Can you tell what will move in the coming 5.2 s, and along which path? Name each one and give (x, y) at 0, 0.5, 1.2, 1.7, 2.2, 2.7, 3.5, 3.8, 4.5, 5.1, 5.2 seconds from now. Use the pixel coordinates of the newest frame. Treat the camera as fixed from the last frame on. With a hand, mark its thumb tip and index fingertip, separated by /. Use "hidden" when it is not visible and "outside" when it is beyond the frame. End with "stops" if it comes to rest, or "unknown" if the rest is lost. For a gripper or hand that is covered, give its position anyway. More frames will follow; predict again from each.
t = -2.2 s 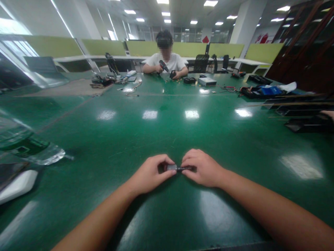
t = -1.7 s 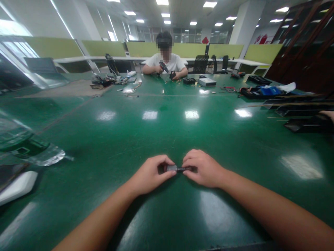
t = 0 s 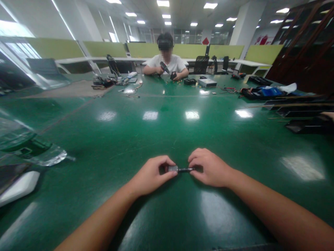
small gray adapter with short black cable: (177, 169) (177, 169) (176, 169) (176, 168) (176, 168) (176, 171) (177, 171) (177, 168) (177, 162) stops
left hand: (176, 172)/(175, 170) (176, 172)/(175, 170) (177, 172)/(176, 170) (175, 175)/(177, 166) (176, 171)/(177, 168) (175, 177)/(175, 169) (174, 177)/(175, 169) (176, 174)/(175, 168) (176, 165)/(174, 162) stops
right hand: (192, 172)/(189, 172) (194, 172)/(191, 172) (196, 172)/(193, 171) (180, 173)/(179, 170) (180, 176)/(179, 171) (182, 176)/(180, 171) (182, 175)/(181, 172) (182, 172)/(180, 170) (182, 163)/(181, 162) stops

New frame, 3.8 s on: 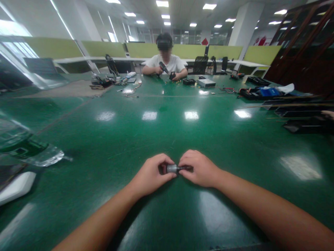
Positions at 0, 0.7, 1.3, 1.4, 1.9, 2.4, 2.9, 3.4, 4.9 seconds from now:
small gray adapter with short black cable: (175, 168) (176, 162) (176, 162) (175, 163) (175, 162) stops
left hand: (174, 174)/(173, 168) (175, 165)/(173, 162) (173, 166)/(172, 162) (173, 166)/(171, 162) (172, 166)/(171, 163) (172, 166)/(171, 162) stops
right hand: (180, 172)/(179, 171) (181, 164)/(179, 163) (181, 164)/(179, 164) (181, 165)/(179, 163) (182, 165)/(181, 164) (184, 164)/(182, 163) (184, 163)/(182, 162) (184, 162)/(183, 161) (192, 160)/(189, 159)

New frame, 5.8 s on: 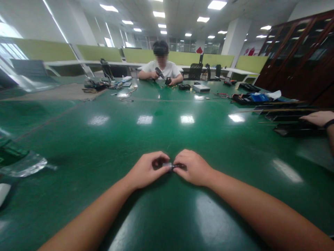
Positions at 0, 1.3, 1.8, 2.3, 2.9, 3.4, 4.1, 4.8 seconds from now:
right hand: (175, 170)/(175, 168) (176, 171)/(174, 169) (178, 171)/(175, 169) (179, 171)/(177, 170) (181, 171)/(179, 169) (182, 170)/(180, 169) (184, 170)/(183, 169) (187, 170)/(186, 168)

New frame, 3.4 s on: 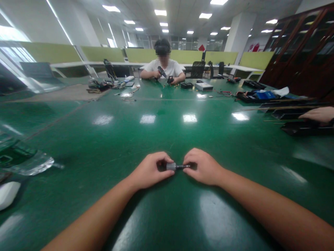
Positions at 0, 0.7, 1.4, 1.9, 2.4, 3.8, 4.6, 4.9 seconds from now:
right hand: (185, 170)/(184, 168) (187, 170)/(187, 169) (191, 169)/(190, 168) (194, 168)/(192, 167) (177, 170)/(177, 169) (180, 174)/(178, 171) stops

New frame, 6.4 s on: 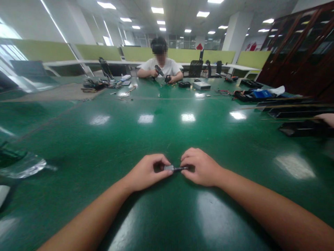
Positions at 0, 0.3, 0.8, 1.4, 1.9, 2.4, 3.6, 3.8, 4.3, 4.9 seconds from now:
right hand: (183, 171)/(181, 170) (184, 171)/(183, 170) (185, 171)/(184, 170) (187, 170)/(185, 169) (193, 167)/(191, 167) (175, 173)/(174, 170) (180, 174)/(177, 172) (180, 173)/(177, 171) stops

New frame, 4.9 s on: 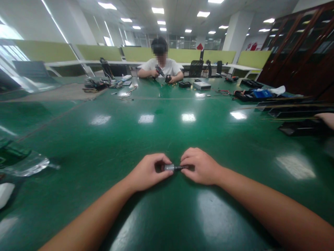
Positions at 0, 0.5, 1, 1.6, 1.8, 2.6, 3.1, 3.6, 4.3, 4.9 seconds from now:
right hand: (183, 171)/(180, 170) (185, 171)/(183, 170) (187, 171)/(185, 169) (190, 170)/(187, 169) (192, 170)/(189, 170) (177, 171)/(175, 170) (178, 172)/(177, 169) (179, 171)/(176, 169) stops

